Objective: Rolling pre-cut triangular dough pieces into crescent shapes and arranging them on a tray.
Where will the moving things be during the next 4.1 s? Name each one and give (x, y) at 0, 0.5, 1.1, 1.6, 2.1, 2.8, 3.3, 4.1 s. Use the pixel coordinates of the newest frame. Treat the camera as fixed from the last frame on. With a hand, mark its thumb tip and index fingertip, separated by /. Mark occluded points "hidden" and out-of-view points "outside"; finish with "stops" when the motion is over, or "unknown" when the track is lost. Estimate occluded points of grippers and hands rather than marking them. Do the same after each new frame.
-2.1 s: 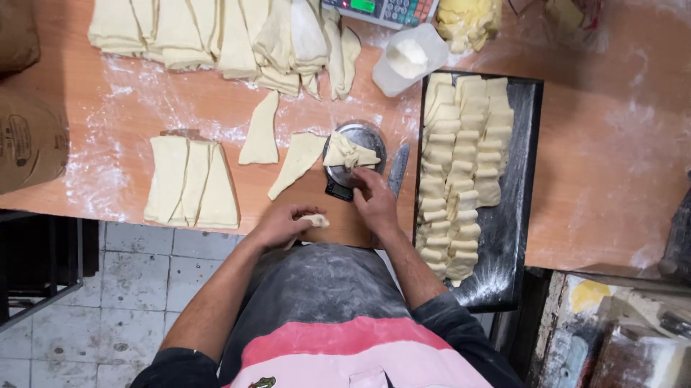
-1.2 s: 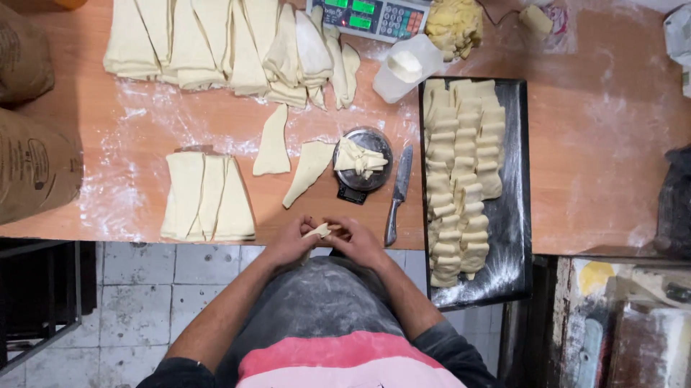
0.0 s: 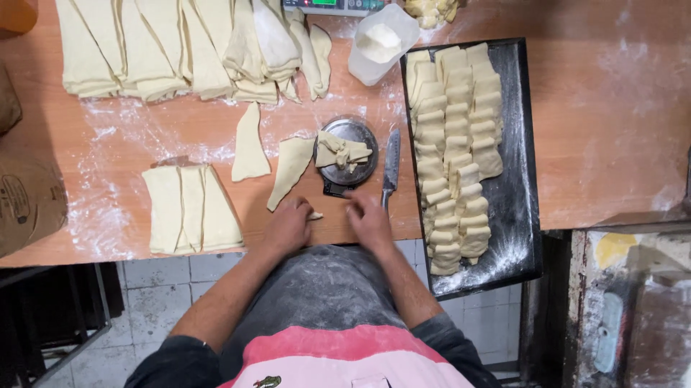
dough triangle patched with scraps: (341, 152) (360, 148) (345, 149) (333, 144) (341, 145) (338, 143) (348, 148) (351, 172)
left hand: (308, 221)/(311, 211) (330, 145)/(336, 136) (332, 147)/(333, 139) (325, 149)/(323, 130) (329, 152)/(334, 138) (344, 158)/(350, 138) (334, 160)/(333, 156) (354, 174)/(361, 159)
right hand: (348, 207)/(349, 193) (408, 149)/(407, 136) (354, 154)/(354, 140) (339, 148)/(335, 136) (350, 161)/(341, 141) (371, 154)/(358, 138) (392, 141)/(385, 126) (399, 194)/(405, 179)

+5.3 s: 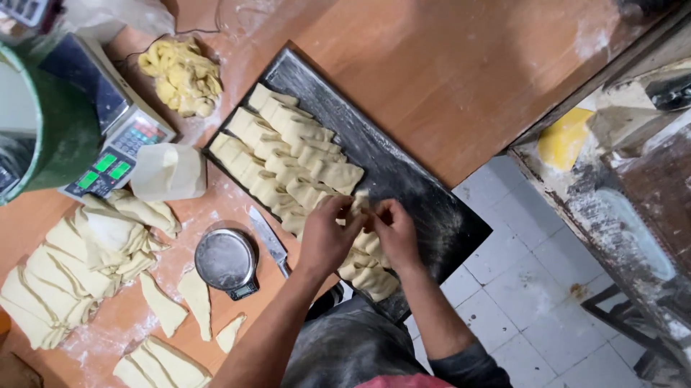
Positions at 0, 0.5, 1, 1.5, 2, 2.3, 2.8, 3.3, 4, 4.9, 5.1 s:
dough triangle patched with scraps: (360, 209) (316, 214) (366, 202) (353, 184) (344, 184) stops
flat dough triangle: (181, 364) (181, 364) (181, 364) (181, 364) (181, 364) (181, 364) (166, 369) (167, 350) (190, 316) (208, 278) (208, 278)
left hand: (363, 217)/(350, 201) (299, 206)/(301, 196) (352, 229)/(364, 207) (341, 174)/(340, 160) (234, 341)/(230, 329) outside outside outside (118, 326)/(128, 324) (218, 345)/(215, 343) (213, 354)/(211, 350)
right hand: (369, 215)/(375, 219) (358, 242)/(355, 231) (383, 204)/(371, 201) (368, 198)/(374, 183) (256, 248)/(255, 235) (146, 370)/(143, 359) outside (130, 367)/(137, 360) (191, 330)/(207, 326) (225, 329)/(236, 312) (214, 366)/(205, 345)

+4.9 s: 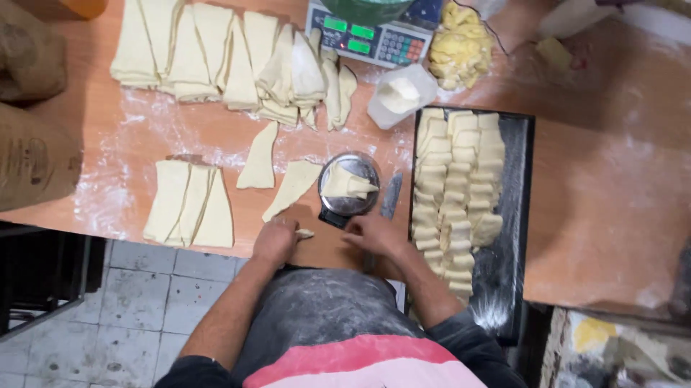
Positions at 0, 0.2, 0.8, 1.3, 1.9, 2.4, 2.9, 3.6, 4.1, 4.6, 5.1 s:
small dough scrap: (302, 234) (315, 239) (256, 304) (256, 299) (310, 281) (305, 281) (333, 268) (332, 265) (313, 251) hidden hidden
flat dough triangle: (347, 184) (347, 184) (347, 184) (347, 184) (347, 184) (347, 184) (347, 184) (347, 184) (347, 184) (345, 184) (373, 189)
left hand: (296, 236)/(290, 231) (307, 243)/(302, 238) (245, 320)/(261, 314) (251, 302)/(250, 282) (305, 277)/(306, 274) (307, 290)/(303, 275) (327, 270)/(322, 260) (331, 269)/(330, 262) (303, 252)/(310, 248) (289, 232)/(293, 228) (352, 185)/(355, 173)
right hand: (345, 239)/(350, 232) (307, 255)/(307, 231) (336, 224)/(346, 211) (262, 309)/(259, 293) (303, 300)/(303, 283) (348, 212)/(345, 190) (336, 283)/(331, 271) (338, 277)/(337, 265) (319, 241)/(319, 235) (363, 196)/(369, 182) (401, 207)/(413, 194)

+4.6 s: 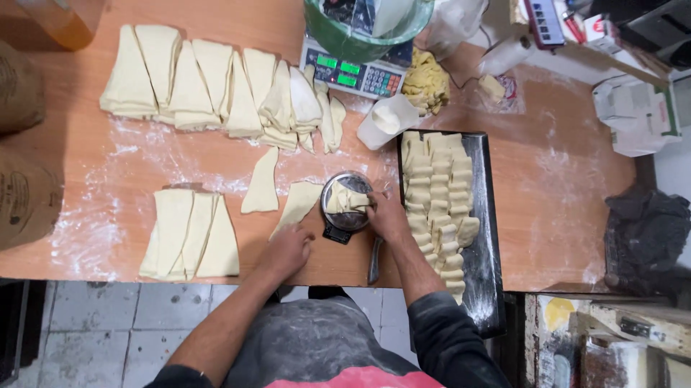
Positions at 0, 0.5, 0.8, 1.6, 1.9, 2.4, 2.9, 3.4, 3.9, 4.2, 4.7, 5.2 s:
flat dough triangle: (347, 199) (374, 201) (363, 195) (366, 200) (364, 197) (356, 197) (346, 194) (355, 195) (353, 191) (357, 195) (360, 206) (368, 234)
left hand: (306, 246)/(309, 243) (358, 198)/(359, 187) (358, 192)/(364, 179) (355, 192)/(355, 186) (355, 184)/(352, 181) (344, 190)/(346, 186) (354, 208)/(358, 192) (353, 206)/(354, 196) (346, 202)/(348, 195) (358, 201)/(363, 183) (342, 195)/(339, 187) (366, 210)/(356, 199)
right hand: (369, 207)/(372, 195) (405, 213)/(413, 201) (368, 195)/(369, 179) (378, 214)/(380, 210) (381, 208)/(383, 205) (374, 193)/(374, 189) (366, 204)/(363, 195) (372, 208)/(364, 198) (382, 204)/(373, 190) (376, 215)/(369, 198) (389, 215)/(393, 204) (415, 262)/(409, 262)

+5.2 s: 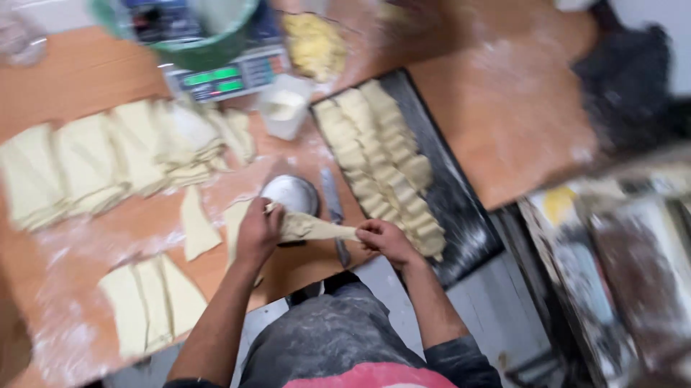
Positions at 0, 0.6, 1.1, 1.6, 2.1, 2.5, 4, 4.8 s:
flat dough triangle: (308, 226) (428, 211) (442, 179) (431, 181) stops
flat dough triangle: (184, 296) (184, 296) (184, 296) (184, 296) (184, 296) (192, 294) (283, 198) (276, 206)
left hand: (280, 209)/(270, 203) (425, 171)/(426, 176) (454, 173)/(459, 160) (361, 221)/(357, 209) (217, 373)/(211, 366) (195, 373)/(193, 366) (252, 253)/(245, 254) (244, 342)/(236, 332)
right hand: (362, 233)/(359, 235) (446, 202)/(443, 188) (463, 189)/(479, 182) (402, 178)/(406, 171) (194, 307)/(194, 296) (183, 296)/(182, 295) (306, 189)/(314, 178) (272, 227)/(262, 208)

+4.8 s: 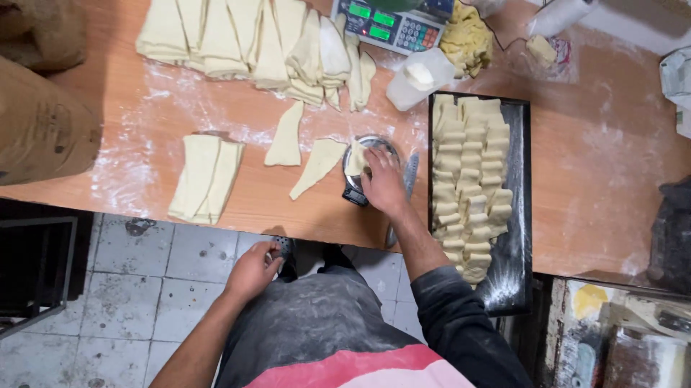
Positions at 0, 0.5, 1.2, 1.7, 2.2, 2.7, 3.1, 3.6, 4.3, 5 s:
flat dough triangle: (357, 160) (357, 160) (357, 160) (357, 160) (357, 160) (357, 160) (357, 160) (357, 160) (389, 163) (384, 166)
long tapered dough offcut: (320, 164) (320, 158) (350, 206) (345, 190) (318, 200) (306, 228) (319, 246) (308, 222) (294, 192) (294, 192)
left hand: (279, 260)/(275, 248) (255, 278)/(253, 268) (364, 176)/(365, 175) (366, 171)/(366, 171) (337, 193)/(330, 184) (317, 226)/(311, 221) (328, 252)/(318, 251) (315, 205)/(312, 202) (380, 174)/(383, 152) (378, 136)/(377, 129)
right hand: (363, 174)/(366, 152) (295, 187)/(292, 179) (380, 171)/(377, 158) (384, 171)/(372, 159) (378, 156)/(370, 134) (360, 185)/(366, 166) (332, 252)/(331, 242) (377, 216)/(376, 206) (427, 181)/(430, 180) (413, 182)/(417, 182)

